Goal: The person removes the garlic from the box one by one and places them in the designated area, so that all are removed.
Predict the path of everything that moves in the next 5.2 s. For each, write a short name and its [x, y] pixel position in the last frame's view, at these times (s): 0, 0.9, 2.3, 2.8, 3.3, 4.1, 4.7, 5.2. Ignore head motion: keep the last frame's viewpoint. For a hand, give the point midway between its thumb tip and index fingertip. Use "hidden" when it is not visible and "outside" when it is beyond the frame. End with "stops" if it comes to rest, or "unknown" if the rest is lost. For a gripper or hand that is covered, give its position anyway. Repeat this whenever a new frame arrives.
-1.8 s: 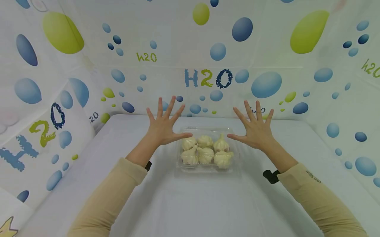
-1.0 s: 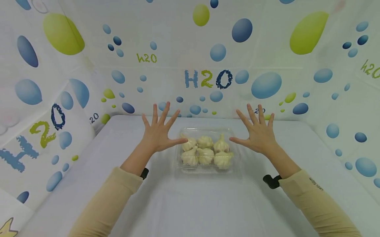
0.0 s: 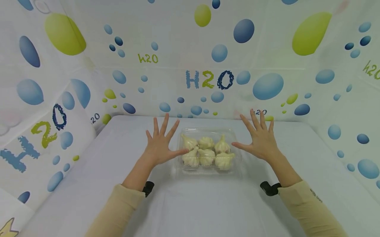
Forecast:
left hand: [178, 135] [181, 141] [182, 146] [184, 150] unknown
right hand: [233, 129] [232, 135] [227, 143] [226, 147] [224, 149] [223, 153] [223, 152] [224, 150]

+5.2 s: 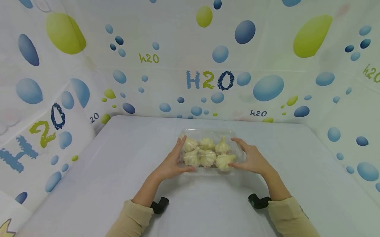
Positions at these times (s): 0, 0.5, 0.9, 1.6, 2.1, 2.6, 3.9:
right hand: [225, 151] [225, 153] [226, 149] [224, 142] [227, 132] [232, 121] [230, 115]

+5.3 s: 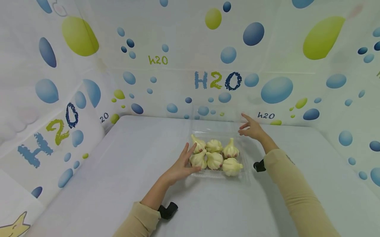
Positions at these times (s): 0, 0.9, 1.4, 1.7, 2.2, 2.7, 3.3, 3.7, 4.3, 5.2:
right hand: [235, 122] [236, 122] [238, 121] [238, 123] [236, 127] [229, 131] [218, 135] [209, 135] [201, 137] [192, 139]

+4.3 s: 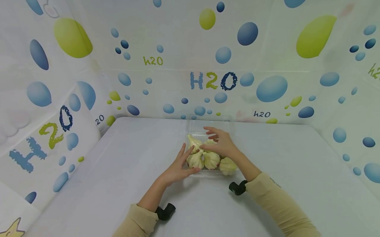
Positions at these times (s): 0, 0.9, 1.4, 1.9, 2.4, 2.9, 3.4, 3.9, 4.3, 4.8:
white garlic bulb: [195, 145] [195, 145] [195, 145] [195, 143] [194, 143] [195, 141] [198, 139] [203, 139] [207, 137] [215, 136]
right hand: [197, 137] [189, 140] [187, 141] [184, 142] [185, 143] [185, 140] [189, 138] [194, 136] [199, 135] [208, 133]

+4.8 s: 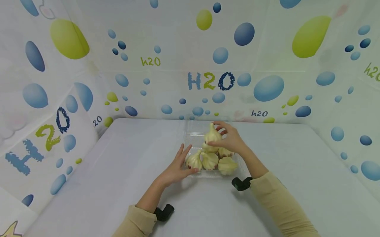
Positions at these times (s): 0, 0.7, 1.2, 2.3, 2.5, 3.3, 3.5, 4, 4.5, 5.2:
white garlic bulb: [213, 136] [228, 135] [236, 135] [253, 137] [255, 138] [256, 146] stops
right hand: [205, 133] [220, 131] [230, 131] [247, 133] [248, 134] [250, 141] [250, 141] [249, 143] [250, 143] [260, 137]

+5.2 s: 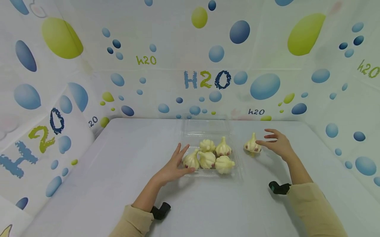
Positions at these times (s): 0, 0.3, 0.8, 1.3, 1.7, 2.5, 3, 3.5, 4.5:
right hand: [257, 135] [258, 134] [255, 131] [241, 130] [232, 132] [219, 134] [209, 136] [203, 138] [197, 141]

